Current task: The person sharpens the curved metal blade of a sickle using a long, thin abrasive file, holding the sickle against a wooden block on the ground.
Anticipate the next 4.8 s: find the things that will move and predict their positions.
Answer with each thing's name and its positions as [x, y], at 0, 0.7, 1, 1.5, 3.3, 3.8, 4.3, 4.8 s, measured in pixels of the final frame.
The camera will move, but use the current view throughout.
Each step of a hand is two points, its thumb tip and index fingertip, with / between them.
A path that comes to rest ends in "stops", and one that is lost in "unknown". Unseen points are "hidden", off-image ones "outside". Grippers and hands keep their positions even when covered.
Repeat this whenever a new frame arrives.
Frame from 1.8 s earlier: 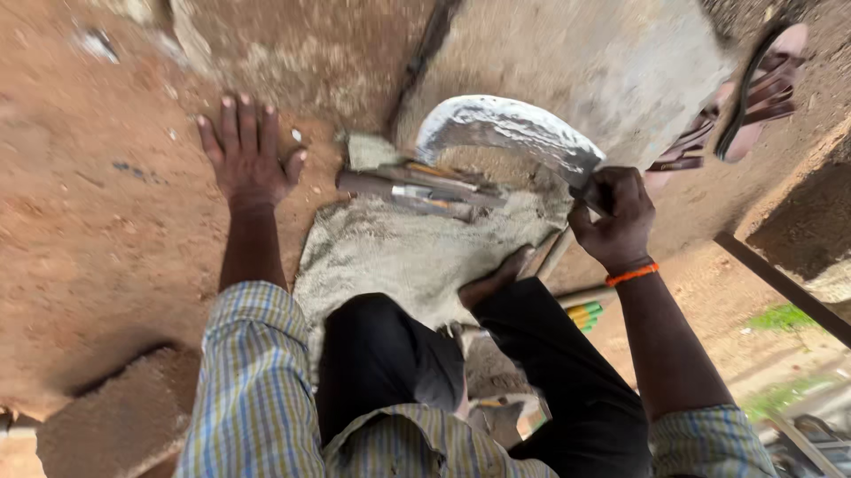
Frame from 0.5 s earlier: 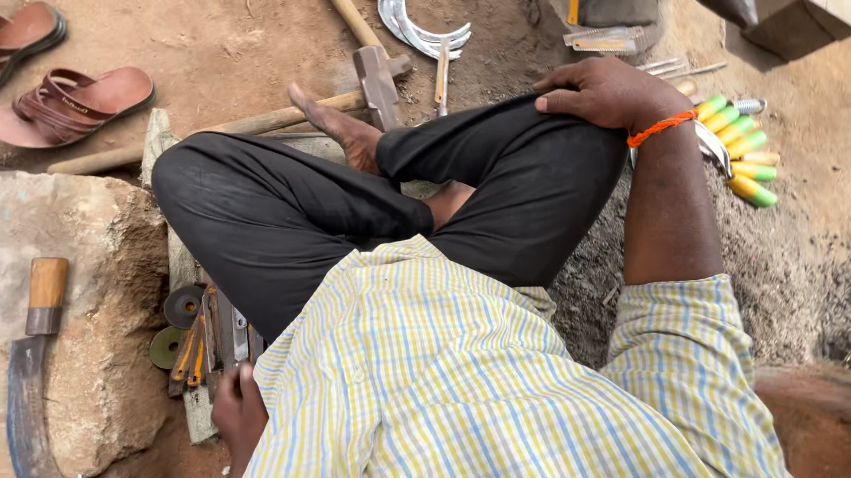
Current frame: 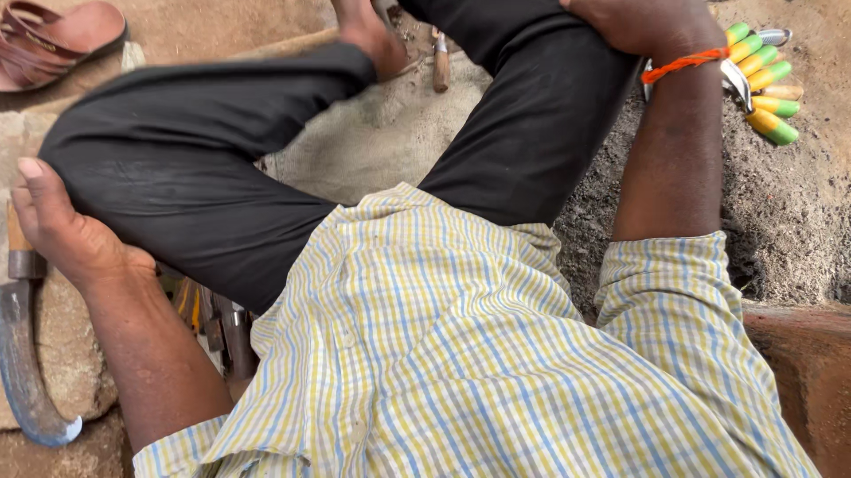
long thin file with wooden handle: [440, 56] [440, 56] [442, 14] [420, 19] outside outside outside outside
sledgehammer with long wooden handle: [286, 48] [286, 48] [286, 48] [286, 48] [286, 48] [361, 17] [325, 22] [342, 54]
left hand: [37, 166]/[61, 150] [184, 124]/[167, 133] [325, 65]/[314, 40] [351, 103]/[339, 89] outside [380, 23]/outside [357, 27]/outside outside

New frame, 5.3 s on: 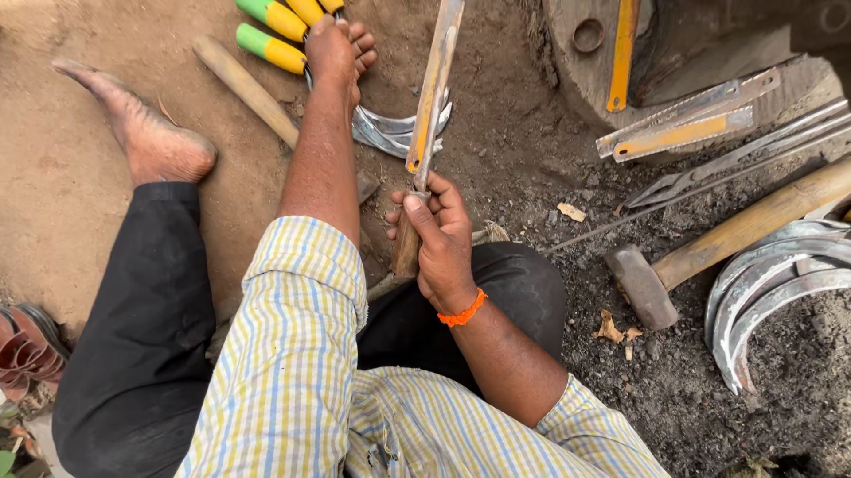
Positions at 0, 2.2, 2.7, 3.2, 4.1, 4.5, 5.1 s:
long thin file with wooden handle: [427, 133] outside outside outside outside [331, 344] [314, 330]
sickle with yellow-green handle: hidden outside outside outside outside outside [255, 315]
left hand: [335, 23]/[326, 7] [165, 220]/[150, 220] [185, 249]/[145, 247] [128, 290]/[54, 289] [156, 264]/[45, 253] [180, 314]/[174, 268] [312, 267]/[305, 271]
right hand: [412, 200]/[415, 174] outside/[268, 461] [150, 396]/[77, 347] [140, 351]/[73, 289] [185, 397]/[135, 337] [358, 370]/[365, 319] [377, 401]/[387, 334]

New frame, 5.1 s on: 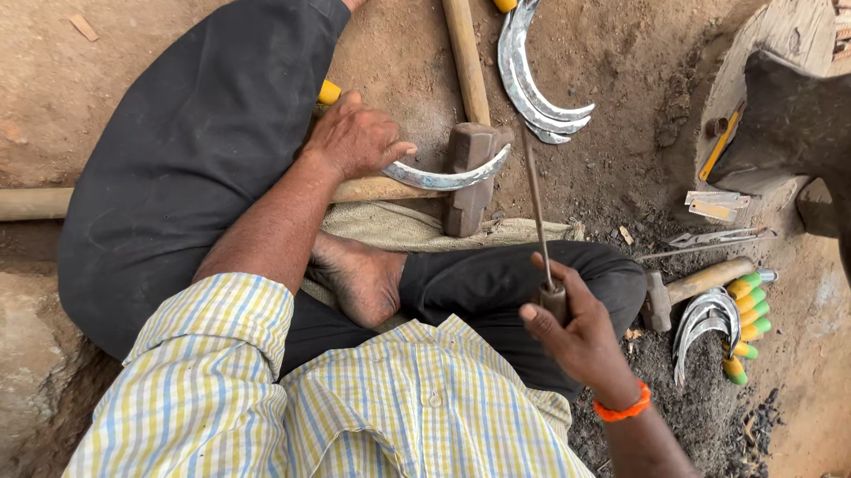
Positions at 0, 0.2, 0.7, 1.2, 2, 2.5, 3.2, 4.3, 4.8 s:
long thin file with wooden handle: [540, 232] [498, 230] [471, 214] [446, 183] [466, 215] [461, 213] [463, 214] [438, 133] [462, 212]
left hand: [410, 152]/[379, 148] [412, 149]/[382, 144] [426, 168]/[394, 159] [427, 177]/[392, 167] [429, 168]/[391, 154] [427, 172]/[394, 155] [430, 168]/[397, 157] [431, 172]/[398, 160] [433, 174]/[397, 159]
right hand: [526, 312]/[540, 261] [523, 298]/[535, 257] [515, 294]/[508, 244] [494, 265]/[485, 222] [507, 299]/[505, 246] [502, 287]/[494, 239] [506, 294]/[502, 240] [485, 225]/[485, 178] [500, 295]/[500, 242]

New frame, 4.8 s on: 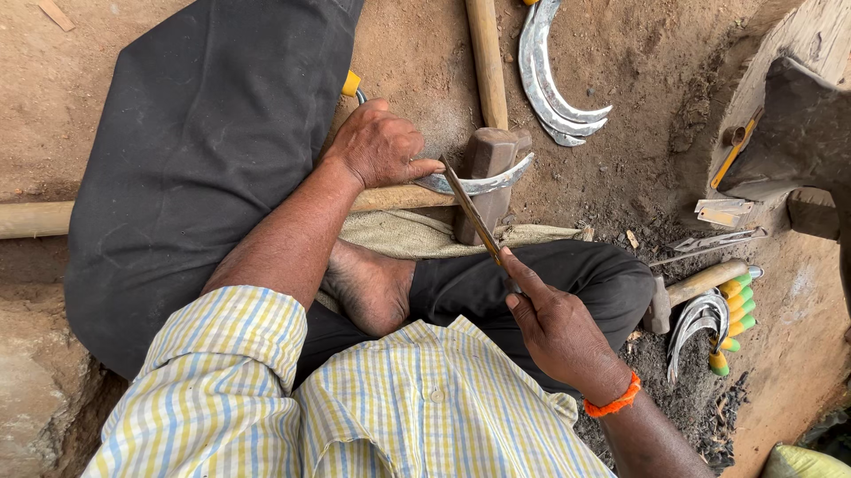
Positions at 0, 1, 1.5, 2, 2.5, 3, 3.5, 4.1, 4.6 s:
long thin file with wooden handle: [479, 222] [447, 145] [479, 220] [435, 157] [438, 155] [482, 221] [479, 218] [485, 221] [442, 160]
right hand: [509, 302]/[511, 248] [478, 223]/[475, 175] [510, 297]/[510, 243] [466, 233]/[460, 185] [473, 230]/[467, 180] [516, 302]/[514, 248] [509, 298]/[505, 249] [519, 294]/[518, 242] [472, 230]/[467, 188]

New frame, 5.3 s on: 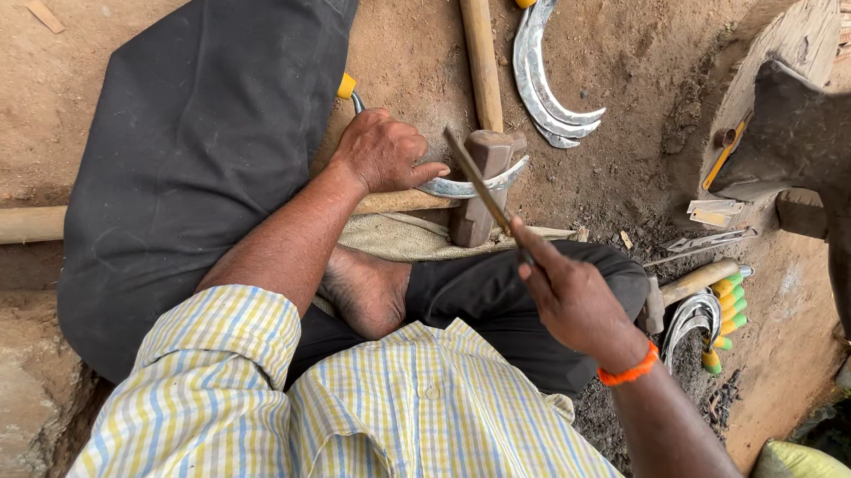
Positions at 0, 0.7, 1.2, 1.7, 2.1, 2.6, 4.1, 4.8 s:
long thin file with wooden handle: [485, 194] [485, 225] [444, 162] [447, 159] [483, 225] [479, 216] [432, 164] [472, 211]
left hand: [442, 174]/[403, 162] [444, 178]/[408, 160] [447, 168]/[409, 162] [446, 169]/[405, 159] [439, 172]/[434, 96] [445, 165]/[441, 102] [442, 161]/[449, 99] [440, 174]/[445, 87]
right hand: [524, 266]/[521, 214] [520, 306]/[516, 248] [476, 235]/[472, 191] [485, 235]/[483, 187] [519, 302]/[517, 250] [511, 285]/[503, 232] [471, 241]/[466, 194] [512, 283]/[509, 234]

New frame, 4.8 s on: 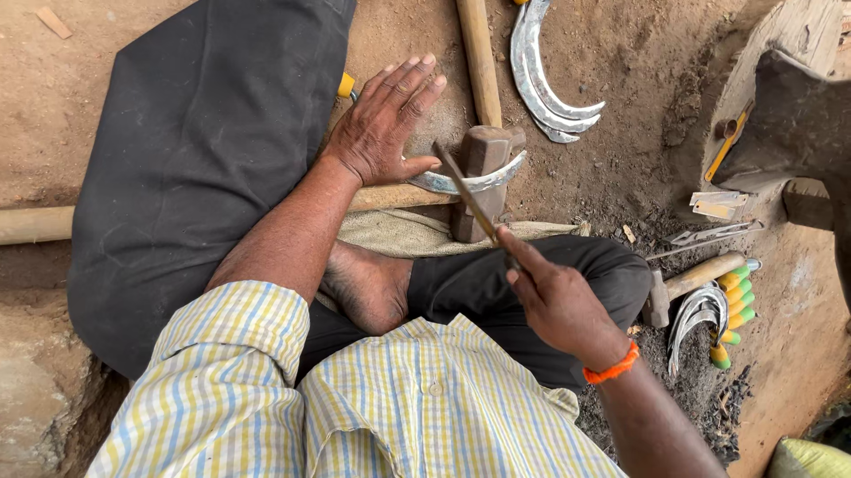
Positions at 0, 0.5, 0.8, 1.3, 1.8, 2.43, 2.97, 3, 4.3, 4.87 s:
long thin file with wooden handle: [472, 202] [476, 215] [471, 209] [438, 170] [471, 214] [436, 157] [458, 153] [465, 161] [434, 169] [496, 212]
left hand: [440, 166]/[445, 79] [437, 168]/[441, 77] [442, 164]/[444, 90] [442, 156]/[448, 94] [433, 160]/[449, 87] [442, 144]/[446, 83] [437, 155]/[436, 75] [436, 158]/[435, 76] [433, 142]/[437, 74] [423, 152]/[394, 131]
right hand: [513, 273]/[509, 224] [512, 293]/[511, 242] [500, 277]/[494, 224] [475, 241]/[468, 201] [503, 288]/[501, 236] [462, 230]/[458, 184] [484, 232]/[482, 184] [495, 238]/[494, 188] [468, 226]/[458, 177] [519, 286]/[528, 236]

